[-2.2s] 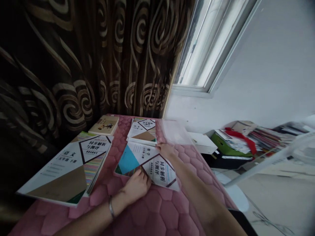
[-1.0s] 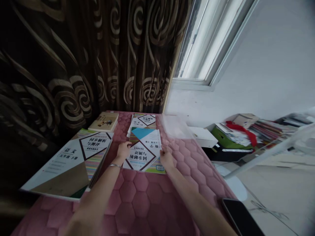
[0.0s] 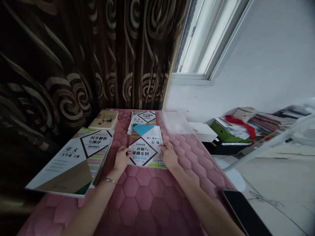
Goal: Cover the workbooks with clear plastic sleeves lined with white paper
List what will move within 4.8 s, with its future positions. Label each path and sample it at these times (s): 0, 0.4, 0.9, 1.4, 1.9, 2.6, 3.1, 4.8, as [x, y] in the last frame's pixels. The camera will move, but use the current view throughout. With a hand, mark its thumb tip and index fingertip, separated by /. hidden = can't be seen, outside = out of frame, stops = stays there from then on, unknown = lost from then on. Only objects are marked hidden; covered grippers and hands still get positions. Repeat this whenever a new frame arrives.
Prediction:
left hand: [129, 153]/[132, 152] [130, 155]/[132, 155] [142, 170]/[144, 168] [140, 168]/[142, 168] [128, 166]/[134, 166] [141, 167]/[144, 167] [128, 166]/[132, 166] [133, 133]/[137, 129]
right hand: [162, 150]/[158, 147] [160, 163]/[156, 157] [160, 163]/[156, 158] [147, 168]/[149, 167] [168, 167]/[162, 166] [146, 169]/[148, 165] [169, 167]/[164, 166] unknown

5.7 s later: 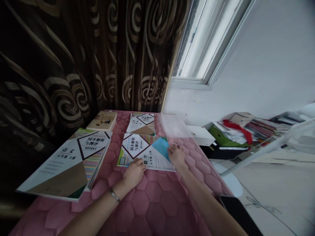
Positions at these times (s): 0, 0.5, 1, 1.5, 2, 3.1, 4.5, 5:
blue and white math workbook: [147, 151] [146, 151] [146, 151] [147, 152] [145, 151] [146, 152] [144, 172] [149, 155]
left hand: [144, 169]/[145, 172] [145, 168]/[145, 170] [122, 166]/[124, 169] [119, 166]/[125, 167] [141, 167]/[144, 169] [137, 169]/[140, 168] [126, 155]/[128, 152] [131, 144]/[128, 148]
right hand: [168, 149]/[168, 149] [149, 168]/[148, 170] [171, 170]/[170, 172] [174, 170]/[169, 171] [147, 168]/[145, 168] [158, 141]/[156, 138] [163, 165]/[163, 166] [163, 146]/[160, 151]

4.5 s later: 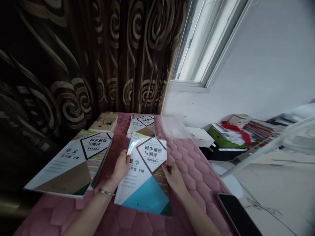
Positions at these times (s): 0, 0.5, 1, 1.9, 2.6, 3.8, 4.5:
blue and white math workbook: [145, 172] [150, 155] [149, 152] [149, 159] [135, 153] [84, 163] [81, 165]
left hand: [128, 155]/[129, 152] [132, 145]/[130, 149] [138, 143]/[134, 140] [132, 148]/[131, 146] [116, 140]/[116, 139] [65, 151]/[69, 152] [47, 168]/[49, 171]
right hand: [164, 165]/[163, 166] [163, 146]/[160, 151] [165, 141]/[163, 145] [165, 152]/[162, 153] unknown

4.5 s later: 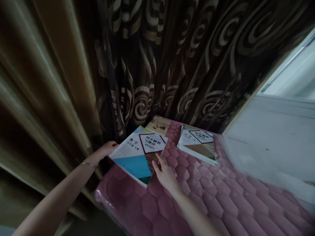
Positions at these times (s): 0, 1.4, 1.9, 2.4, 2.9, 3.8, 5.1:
clear plastic book cover sheet: hidden hidden hidden [255, 154] [241, 162] [222, 197] [217, 204]
left hand: [119, 145]/[119, 148] [117, 147]/[118, 152] [175, 193]/[187, 191] [186, 171]/[183, 162] [187, 171]/[184, 163] [191, 175]/[183, 164] [165, 162]/[167, 157]
right hand: [155, 161]/[156, 153] [154, 164]/[154, 157] [189, 174]/[184, 167] [241, 167]/[237, 162] [245, 160]/[239, 157] [256, 205]/[250, 198] [269, 207]/[269, 209]

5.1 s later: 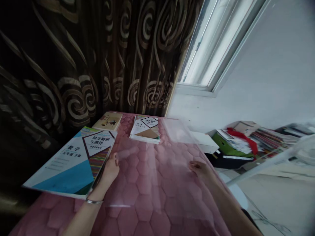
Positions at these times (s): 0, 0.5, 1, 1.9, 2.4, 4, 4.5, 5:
brown and white Chinese workbook: [146, 128] [146, 128] [148, 135] [154, 150] [156, 176] [180, 180] [181, 178] [174, 177]
clear plastic book cover sheet: [157, 178] [153, 180] [152, 178] [133, 172] stops
left hand: [114, 161]/[117, 154] [117, 163]/[119, 155] [132, 169]/[133, 159] [132, 169]/[132, 160] [130, 169]/[132, 160] [127, 169]/[127, 158] [143, 173]/[143, 163] [156, 183]/[153, 167]
right hand: [184, 163]/[185, 163] [194, 167]/[195, 164] unknown

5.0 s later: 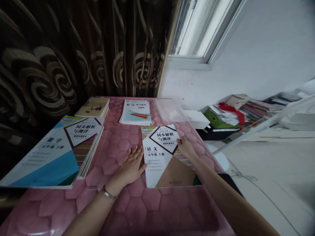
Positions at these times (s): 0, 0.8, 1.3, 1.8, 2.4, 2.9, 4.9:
brown and white Chinese workbook: [166, 155] [167, 157] [167, 158] [166, 158] [167, 158] [167, 157] [147, 170]
left hand: [147, 164]/[144, 149] [146, 164]/[145, 148] [147, 165]/[144, 150] [148, 165]/[145, 149] [147, 165]/[146, 151] [147, 165]/[145, 150] [139, 109]/[142, 108]
right hand: [178, 140]/[177, 141] [180, 142]/[178, 143] [178, 141]/[177, 144] [178, 141]/[177, 143] [178, 143]/[178, 145] [177, 145]/[183, 151] unknown

